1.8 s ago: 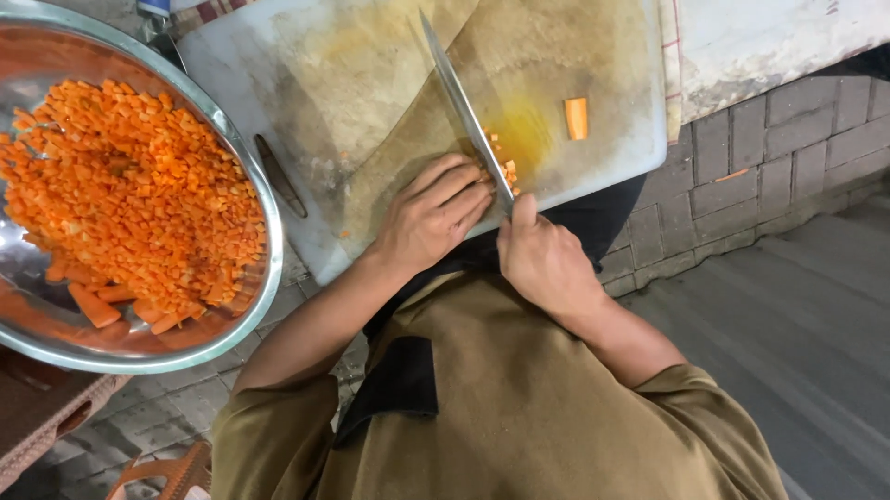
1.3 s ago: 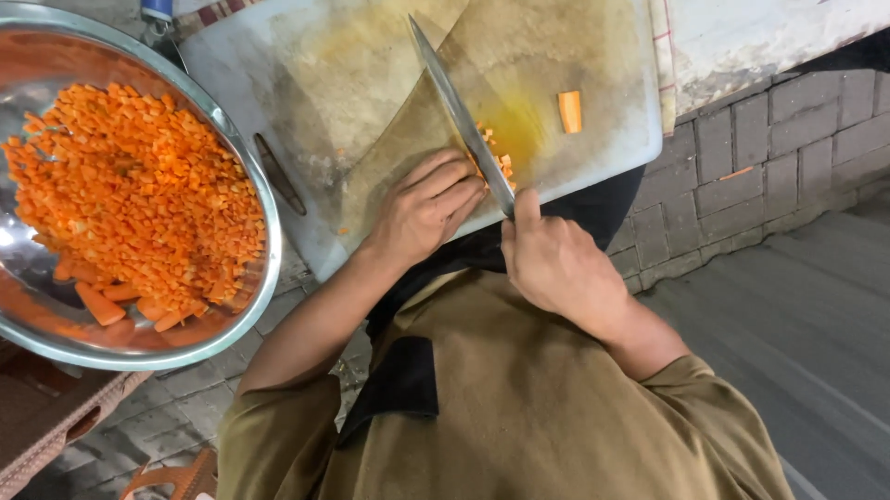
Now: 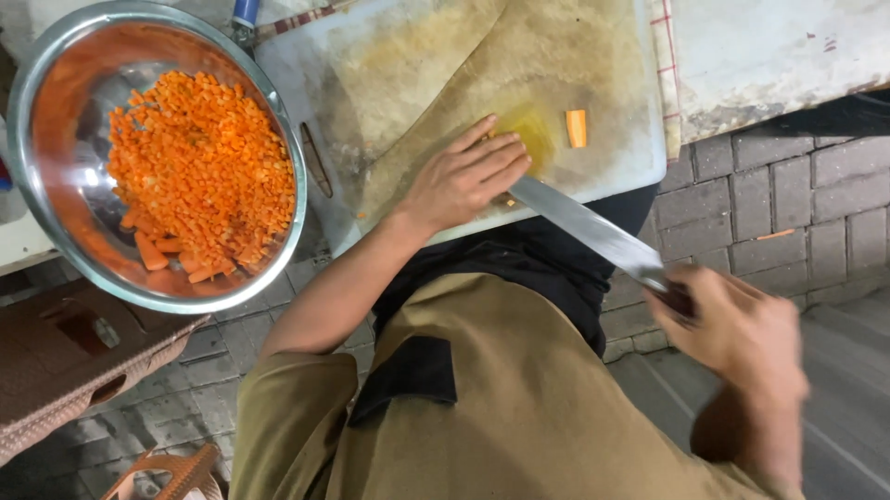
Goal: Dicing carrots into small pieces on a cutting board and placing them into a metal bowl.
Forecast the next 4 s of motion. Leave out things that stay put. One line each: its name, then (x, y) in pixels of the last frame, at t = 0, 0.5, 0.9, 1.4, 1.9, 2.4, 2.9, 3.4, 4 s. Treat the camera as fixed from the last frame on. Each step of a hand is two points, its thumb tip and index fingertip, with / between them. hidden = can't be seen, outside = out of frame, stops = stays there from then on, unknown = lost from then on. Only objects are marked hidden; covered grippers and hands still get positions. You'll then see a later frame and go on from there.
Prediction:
large kitchen knife: (598, 236) (568, 189) (475, 80) (347, 248) (527, 153) (640, 150) (525, 159) (529, 178) (515, 148)
short blunt carrot piece: (576, 128) (576, 128) (576, 128) (576, 128) (576, 128) (551, 143) (515, 164) stops
left hand: (505, 165)/(529, 161) (541, 158)/(498, 104) (545, 140)/(502, 89) (124, 143)/(81, 114) (222, 167)/(208, 128) (589, 138)/(602, 129) (508, 184)/(516, 175) (515, 181)/(525, 170) (518, 172)/(520, 169)
right hand: (652, 302)/(680, 278) (591, 246)/(586, 226) (522, 227)/(520, 213) (408, 298)/(404, 277) (548, 227)/(556, 211) (634, 232)/(640, 208) (553, 228)/(559, 201) (549, 251)/(556, 226) (544, 215)/(554, 216)

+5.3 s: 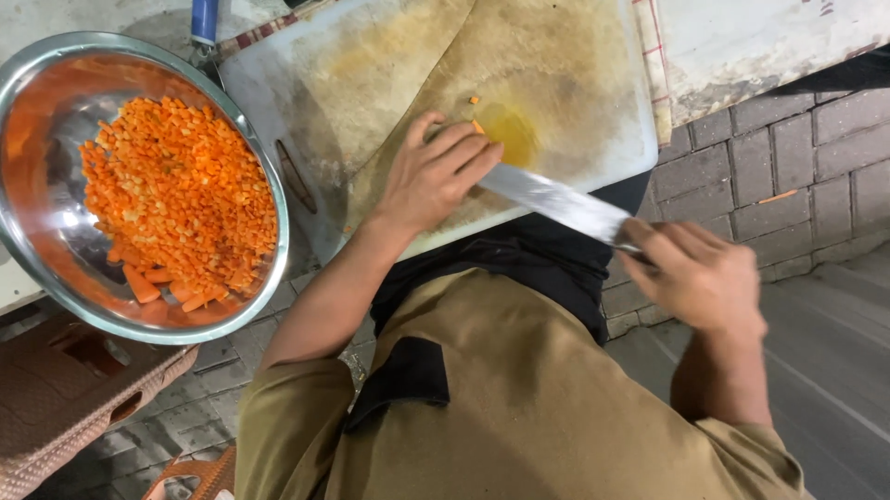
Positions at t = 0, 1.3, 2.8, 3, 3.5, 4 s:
large kitchen knife: (563, 206) (541, 174) (480, 149) (478, 145) (479, 154) (477, 153)
short blunt carrot piece: (478, 131) (506, 182) (487, 181) (494, 175) (487, 184) (487, 181)
left hand: (483, 153)/(499, 147) (511, 196)/(501, 171) (490, 192)/(488, 185) (485, 188)/(485, 184) (480, 200)/(482, 199) (480, 195)/(481, 195)
right hand: (615, 243)/(623, 230) (560, 246)/(572, 227) (521, 220)/(536, 214) (513, 217)/(529, 212) (518, 229)/(533, 218) (510, 226)/(527, 215)

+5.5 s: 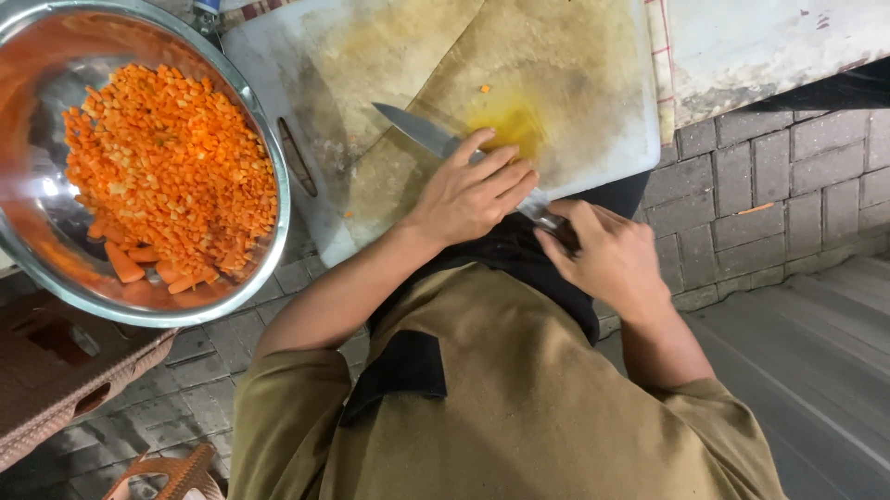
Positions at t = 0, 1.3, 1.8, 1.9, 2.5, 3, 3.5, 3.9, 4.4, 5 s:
large kitchen knife: (470, 156) (447, 139) (431, 190) (468, 144) (473, 152) (558, 131) (529, 164) (514, 173) (499, 159) (504, 170)
tapered carrot chunk: (124, 262) (124, 262) hidden hidden hidden hidden (504, 160) (505, 156) (506, 145) (512, 149)
left hand: (527, 185)/(535, 174) (452, 112)/(392, 65) (34, 230)/outside (34, 249)/(19, 240) (90, 273)/(70, 266) (516, 186)/(514, 186) (492, 185)/(505, 173) (493, 179)/(508, 164) stops
right hand: (545, 235)/(556, 215) (462, 241)/(471, 235) (475, 240)/(475, 218) (507, 207)/(515, 190) (511, 220)/(524, 208) (574, 202)/(578, 195) (554, 235)/(564, 218) (539, 241)/(550, 222) (529, 226)/(544, 224) (538, 238)/(553, 239)

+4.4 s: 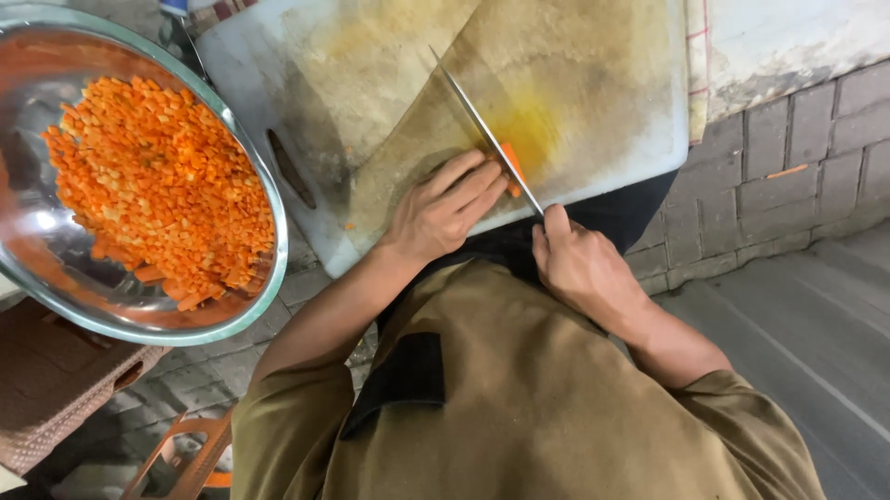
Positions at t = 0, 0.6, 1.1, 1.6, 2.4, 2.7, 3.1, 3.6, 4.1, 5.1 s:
large kitchen knife: (505, 160) (510, 173) (499, 162) (559, 162) (560, 163) (543, 165) (521, 178) (515, 173) (512, 175) (519, 173)
tapered carrot chunk: (509, 167) (515, 173) (513, 161) (511, 180) (502, 185) (501, 177) (498, 180) (501, 180) (500, 179) (498, 188)
left hand: (490, 196)/(508, 175) (490, 206)/(508, 180) (483, 197)/(504, 176) (490, 193)/(508, 178) (491, 181)/(497, 176) (485, 179)/(501, 162) (481, 196)/(495, 173) (482, 199)/(493, 173) (477, 201)/(492, 173) (477, 212)/(487, 183)
right hand: (537, 234)/(554, 230) (547, 248)/(563, 247) (540, 239)/(555, 239) (579, 238)/(596, 242) (581, 236)/(593, 234) (570, 236)/(586, 237) (555, 250)/(572, 247) (562, 244)/(574, 241) (564, 240)/(574, 236) (565, 233)/(577, 228)

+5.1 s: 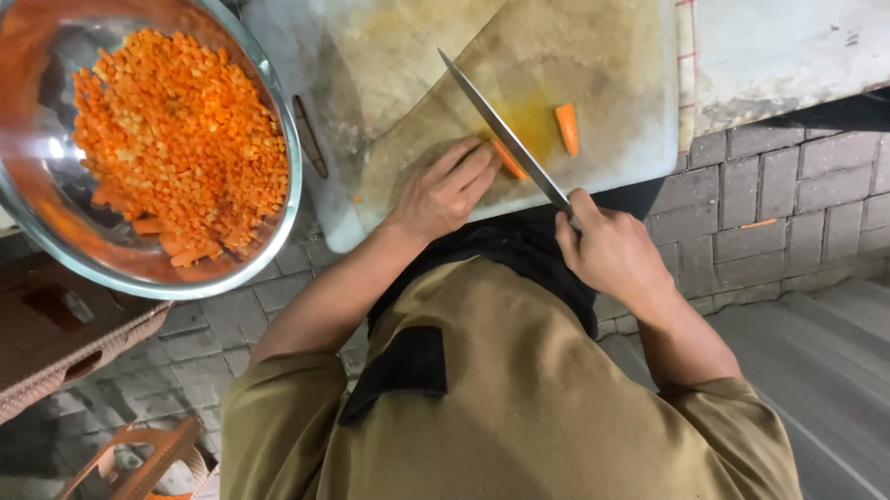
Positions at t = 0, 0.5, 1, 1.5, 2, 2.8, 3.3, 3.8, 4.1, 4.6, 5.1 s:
large kitchen knife: (526, 160) (524, 171) (550, 156) (578, 147) (546, 160) (539, 150) (529, 122) (520, 103) (517, 107) (518, 114) (512, 106)
left hand: (489, 176)/(499, 157) (488, 168)/(500, 150) (487, 169)/(502, 152) (508, 150)/(521, 144) (492, 180)/(482, 142) (503, 172)/(501, 167) (503, 165)/(505, 156) (501, 169)/(504, 161) (501, 163)/(502, 158) stops
right hand: (564, 218)/(575, 216) (570, 219)/(577, 217) (576, 212)/(590, 214) (588, 208)/(599, 216) (567, 232)/(580, 232) (556, 216)/(570, 214) (551, 195)/(564, 190) (539, 172)/(552, 172) (537, 187)/(550, 184) (541, 186)/(554, 182) (535, 178)/(550, 172)

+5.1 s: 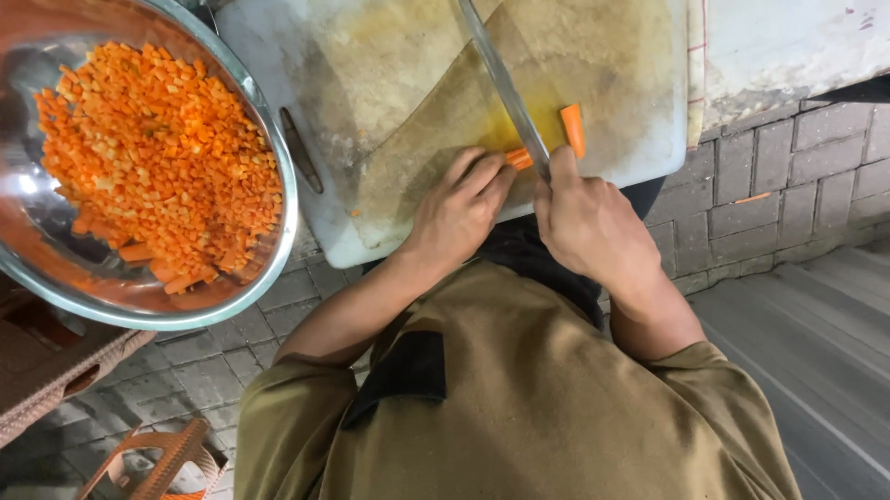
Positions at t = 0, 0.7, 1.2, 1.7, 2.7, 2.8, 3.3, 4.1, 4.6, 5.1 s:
large kitchen knife: (517, 114) (516, 124) (512, 114) (506, 115) (506, 128) (502, 127) (507, 127) (509, 141) (481, 146) (659, 231)
tapered carrot chunk: (517, 160) (516, 156) (516, 156) (526, 144) (517, 144) (522, 140) (516, 151) (514, 152) (507, 135) (510, 175)
left hand: (510, 172)/(511, 169) (511, 174)/(511, 167) (511, 173)/(516, 165) (512, 168)/(512, 169) (510, 170)/(511, 161) (511, 169)/(511, 161) (504, 173)/(511, 169) (496, 170)/(499, 164) (568, 191)/(579, 174) (517, 150)/(548, 135)
right hand: (544, 189)/(559, 182) (540, 201)/(554, 195) (537, 189)/(551, 186) (523, 186)/(540, 181) (530, 208)/(542, 202) (522, 205)/(536, 201) (531, 203)/(543, 192) (526, 207)/(549, 187) (555, 226)/(587, 211) (703, 284)/(739, 270)

